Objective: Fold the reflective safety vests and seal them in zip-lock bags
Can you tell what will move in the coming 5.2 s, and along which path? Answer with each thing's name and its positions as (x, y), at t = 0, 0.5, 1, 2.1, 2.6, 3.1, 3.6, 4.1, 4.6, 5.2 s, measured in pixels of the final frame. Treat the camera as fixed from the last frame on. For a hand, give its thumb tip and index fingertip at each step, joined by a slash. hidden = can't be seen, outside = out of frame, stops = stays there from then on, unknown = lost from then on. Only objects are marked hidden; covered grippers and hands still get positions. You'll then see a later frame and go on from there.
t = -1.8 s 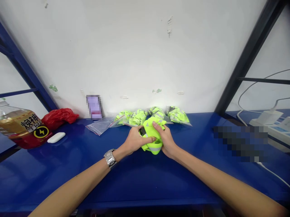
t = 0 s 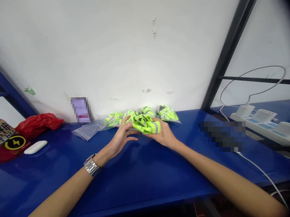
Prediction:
neon yellow reflective vest: (146, 124) (138, 140) (140, 140) (141, 135) (140, 136) (142, 138) (143, 138) (142, 138) (141, 137) (138, 132)
left hand: (133, 121)/(132, 116) (145, 137)/(143, 129) (148, 139)/(143, 129) (143, 131)/(142, 122) (141, 131)/(138, 123) (143, 135)/(141, 125) (145, 135)/(144, 126) (145, 137)/(141, 127) (145, 136)/(138, 126) (141, 129)/(133, 122)
right hand: (144, 135)/(145, 120) (144, 141)/(137, 130) (144, 144)/(139, 131) (142, 139)/(146, 129) (140, 144)/(141, 137) (142, 152)/(141, 124) (142, 144)/(142, 131) (143, 143)/(142, 128) (142, 147)/(142, 123) (144, 137)/(144, 139)

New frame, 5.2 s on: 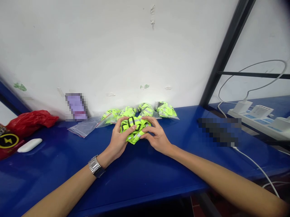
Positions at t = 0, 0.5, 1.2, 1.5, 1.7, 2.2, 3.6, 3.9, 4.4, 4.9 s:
neon yellow reflective vest: (135, 129) (142, 139) (133, 131) (135, 131) (136, 131) (142, 140) (139, 137) (141, 135) stops
clear zip-lock bag: (84, 127) (84, 127) (84, 127) (84, 127) (84, 127) (84, 127) (84, 127) (84, 127) (86, 128) (99, 143)
left hand: (138, 126)/(129, 119) (145, 137)/(141, 126) (134, 125)/(127, 120) (138, 129)/(132, 121) (137, 130)/(132, 121) (144, 138)/(140, 127) (139, 137)/(137, 126) (135, 134)/(140, 123) (75, 136)/(82, 129) (118, 141)/(113, 147)
right hand: (141, 134)/(141, 136) (145, 125)/(144, 121) (144, 137)/(140, 138) (142, 133)/(143, 133) (141, 133)/(144, 129) (141, 131)/(139, 124) (140, 139)/(139, 124) (141, 135)/(142, 125) (142, 130)/(144, 119) (142, 129)/(142, 121)

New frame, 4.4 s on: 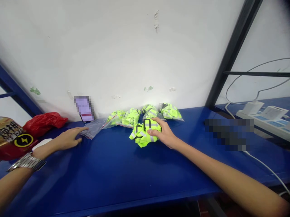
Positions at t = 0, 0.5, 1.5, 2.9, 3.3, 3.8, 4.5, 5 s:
clear zip-lock bag: (93, 128) (107, 143) (114, 148) (121, 149) (120, 137) (123, 135) (128, 131) (130, 130)
left hand: (83, 136)/(89, 130) (124, 142)/(119, 148) (134, 139)/(129, 147) (139, 150)/(139, 121) (143, 146)/(139, 120) (135, 136)/(133, 139) (139, 135)/(138, 141) (144, 137)/(146, 143)
right hand: (147, 131)/(149, 121) (148, 130)/(147, 123) (147, 132)/(147, 129) (141, 144)/(145, 133) (138, 146)/(145, 129) (137, 147)/(141, 131) (142, 144)/(139, 134) (143, 143)/(140, 140)

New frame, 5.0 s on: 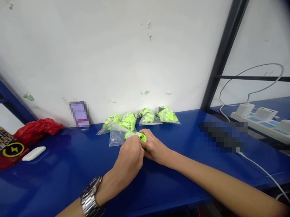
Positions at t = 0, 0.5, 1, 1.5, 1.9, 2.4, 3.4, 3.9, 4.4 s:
neon yellow reflective vest: (137, 138) (139, 144) (138, 148) (136, 145) (136, 149) (132, 149) (132, 148) (133, 137) (137, 133)
clear zip-lock bag: (124, 136) (122, 145) (122, 149) (127, 146) (131, 149) (138, 152) (139, 150) (134, 135) (137, 128)
left hand: (139, 143)/(141, 149) (136, 156)/(139, 128) (133, 159)/(139, 133) (133, 155)/(136, 129) (138, 160)/(139, 133) (149, 158)/(151, 137) (154, 155)/(158, 135) (141, 135)/(135, 119) (124, 120)/(124, 120)
right hand: (139, 149)/(136, 146) (140, 147)/(132, 138) (140, 156)/(137, 149) (142, 155)/(136, 143) (141, 145)/(139, 142) (140, 150)/(148, 145) (144, 142)/(150, 141) (149, 132)/(147, 134) (153, 119)/(151, 119)

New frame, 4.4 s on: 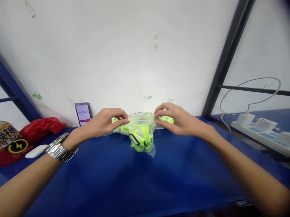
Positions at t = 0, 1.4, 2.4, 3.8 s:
neon yellow reflective vest: (141, 136) (145, 142) (147, 147) (146, 150)
clear zip-lock bag: (141, 132) (144, 138) (146, 144) (146, 147)
left hand: (130, 123)/(129, 123) (129, 127)/(128, 122) (133, 131)/(131, 134) (139, 137)/(138, 140)
right hand: (157, 124)/(155, 123) (162, 125)/(160, 126) (159, 129)/(159, 132) (151, 134)/(151, 137)

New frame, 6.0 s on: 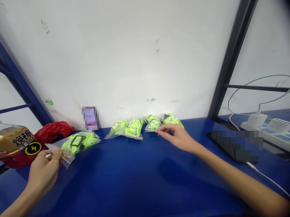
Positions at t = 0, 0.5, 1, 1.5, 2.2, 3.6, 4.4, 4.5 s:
neon yellow reflective vest: hidden (83, 144) (82, 145) (100, 136) (110, 128) stops
clear zip-lock bag: hidden (80, 148) (82, 148) (100, 138) (109, 129) stops
zip-lock bag with a folded yellow vest: (118, 128) (115, 129) (111, 132) (119, 121) (150, 144) (151, 151) (149, 144) (148, 146)
right hand: (159, 133)/(156, 135) (120, 135)/(115, 130) (112, 129)/(111, 131) (123, 113)/(124, 114) (149, 139)/(156, 141) (151, 146)/(154, 154) (158, 137)/(163, 143) (153, 137)/(159, 141)

